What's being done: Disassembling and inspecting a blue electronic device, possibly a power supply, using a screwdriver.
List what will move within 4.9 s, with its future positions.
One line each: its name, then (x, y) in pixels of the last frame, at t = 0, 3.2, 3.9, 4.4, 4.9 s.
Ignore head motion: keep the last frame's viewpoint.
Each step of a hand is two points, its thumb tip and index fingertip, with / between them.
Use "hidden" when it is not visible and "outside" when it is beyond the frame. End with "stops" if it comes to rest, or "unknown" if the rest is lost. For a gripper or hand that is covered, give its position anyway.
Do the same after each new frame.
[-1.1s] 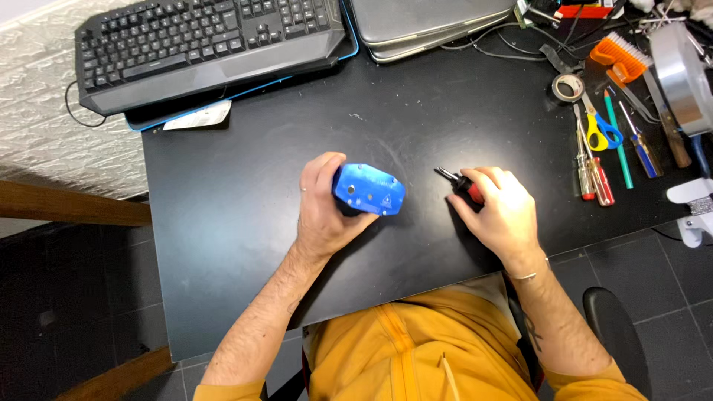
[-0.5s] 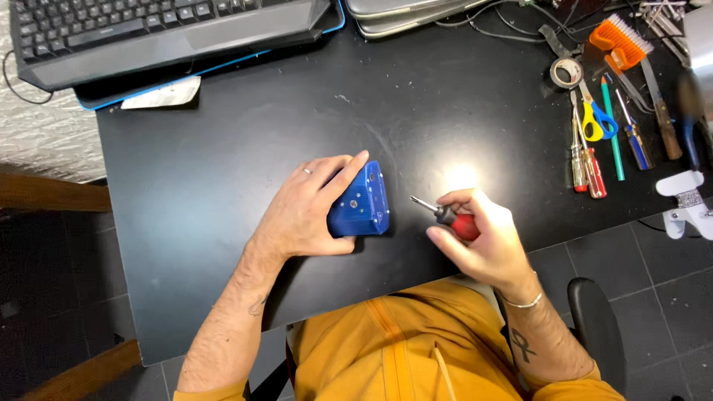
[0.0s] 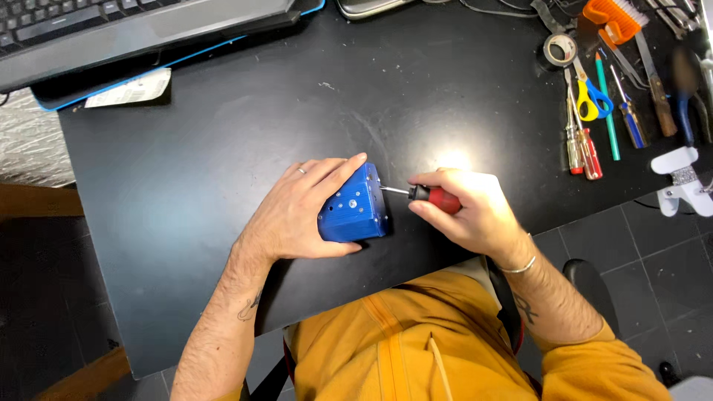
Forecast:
stubby red and black screwdriver: (424, 194) (430, 183) (407, 193) stops
left hand: (354, 250)/(364, 154) (347, 246)/(356, 160) (336, 246)/(361, 173) stops
right hand: (413, 202)/(412, 179) (567, 240)/(562, 199) (396, 199)/(392, 186) stops

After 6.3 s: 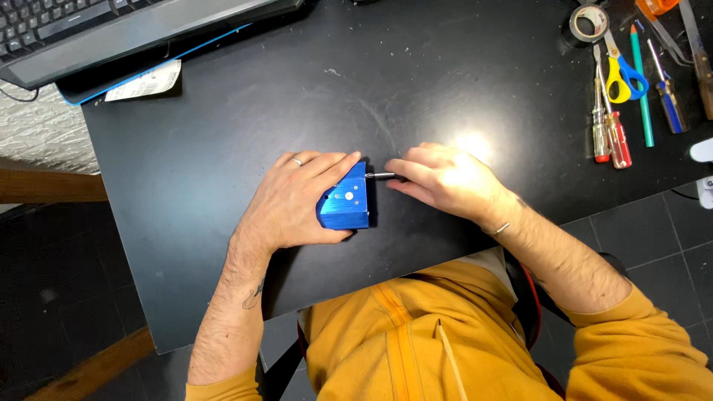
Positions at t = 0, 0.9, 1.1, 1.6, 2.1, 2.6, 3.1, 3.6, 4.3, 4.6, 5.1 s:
stubby red and black screwdriver: (401, 176) (407, 173) (408, 175) (408, 173) (409, 172) (411, 169) (409, 171) (408, 172) (393, 166) (392, 164) (398, 161)
right hand: (393, 185)/(391, 165) (398, 179)/(395, 166) (395, 184)/(397, 169) (390, 178)/(388, 157) (397, 177)/(395, 151) (396, 180)/(395, 145) (394, 185)/(396, 156) (396, 177)/(389, 161) (374, 172)/(373, 182) (374, 172)/(375, 180) (375, 173)/(374, 169)

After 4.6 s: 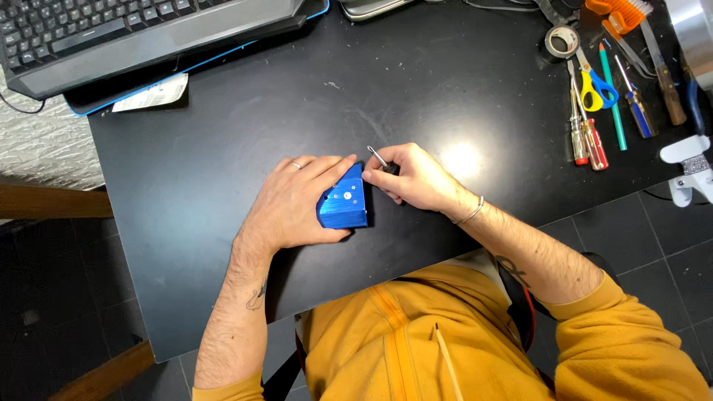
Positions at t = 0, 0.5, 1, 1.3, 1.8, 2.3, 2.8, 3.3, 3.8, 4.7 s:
stubby red and black screwdriver: (388, 166) (393, 163) (462, 51) (456, 42) (453, 108) (405, 214) (404, 212) stops
small silver screw: (363, 175) (366, 174) (437, 56) (437, 51) (433, 47) stops
right hand: (370, 175)/(371, 183) (371, 175)/(371, 173) (441, 59)/(441, 58) (443, 49)/(442, 47) (445, 125)/(443, 101) (401, 231)/(404, 208) (399, 226)/(403, 209) (394, 219)/(396, 209) (392, 229)/(395, 206) (387, 218)/(381, 207)

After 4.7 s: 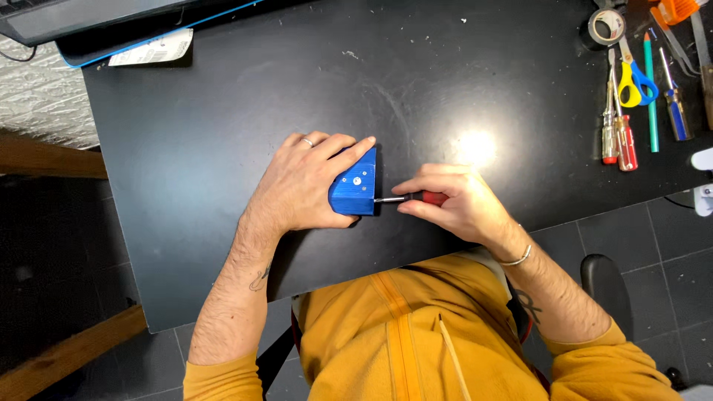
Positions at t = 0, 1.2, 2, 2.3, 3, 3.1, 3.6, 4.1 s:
right hand: (400, 204)/(395, 192) (403, 206)/(402, 185) (403, 210)/(386, 197) (401, 207)/(387, 206) (398, 205)/(389, 195) (397, 204)/(389, 190) (398, 201)/(398, 164) (405, 193)/(400, 178)

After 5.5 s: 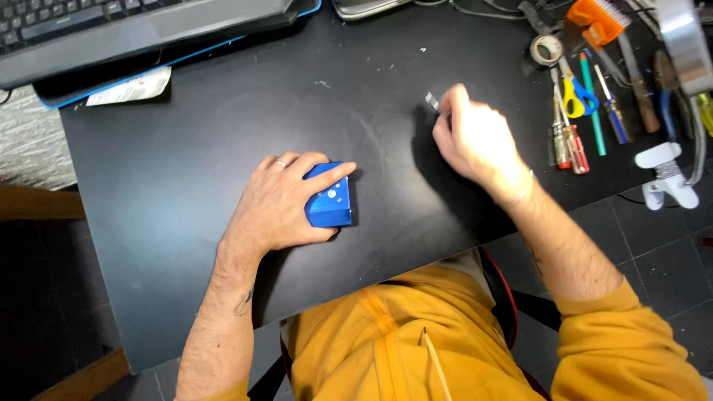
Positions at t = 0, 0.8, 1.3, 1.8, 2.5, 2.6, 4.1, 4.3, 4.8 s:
blue metal electronic device: (328, 196) (330, 200) (327, 196) (316, 185) (321, 187) (321, 187) (324, 194) (328, 197) (329, 198)
stubby red and black screwdriver: (439, 109) (426, 129) (417, 143) (399, 223) (386, 201) (385, 201) (386, 207) (382, 209) (388, 212)
small silver screw: hidden hidden hidden (343, 199) (347, 200) (347, 200) (351, 208) (353, 210) (356, 212)
left hand: (333, 236)/(351, 168) (334, 239)/(352, 170) (334, 234)/(351, 163) (329, 227)/(318, 145) (339, 228)/(326, 147) (339, 227)/(326, 147) (340, 235)/(336, 152) (342, 236)/(343, 157) (341, 237)/(344, 158)
right hand: (441, 124)/(447, 113) (439, 55)/(447, 55) (419, 150)/(405, 127) (393, 231)/(385, 214) (374, 206)/(375, 189) (374, 206)/(375, 190) (380, 216)/(377, 200) (378, 221)/(372, 211) (381, 223)/(380, 206)

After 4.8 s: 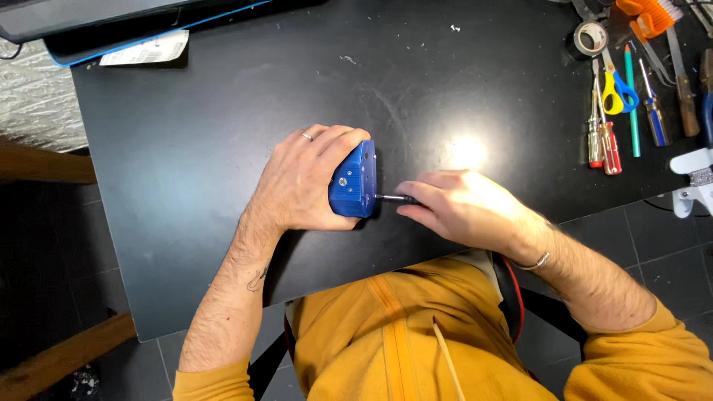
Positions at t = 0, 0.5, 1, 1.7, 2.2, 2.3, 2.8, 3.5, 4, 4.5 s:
stubby red and black screwdriver: (410, 199) (411, 198) (414, 198) (416, 196) (417, 194) (415, 197) (418, 196) (417, 195) (418, 193) (418, 176)
small silver screw: (377, 196) (376, 195) (375, 193) (377, 195) (379, 195) (377, 193) (380, 193) (381, 193) (382, 190) (391, 145)
left hand: (359, 221)/(370, 139) (360, 221)/(368, 136) (360, 221)/(367, 136) (362, 221)/(368, 135) (360, 220)/(369, 136) (360, 220)/(368, 134) (361, 221)/(367, 134) (362, 219)/(369, 133) (362, 214)/(367, 129) (363, 214)/(364, 125)
right hand: (403, 209)/(402, 192) (404, 207)/(399, 193) (404, 203)/(404, 194) (405, 202)/(407, 180) (410, 200)/(411, 185) (409, 205)/(408, 189) (405, 204)/(405, 183) (405, 203)/(405, 190) (407, 198)/(406, 189) (404, 187)/(414, 168)

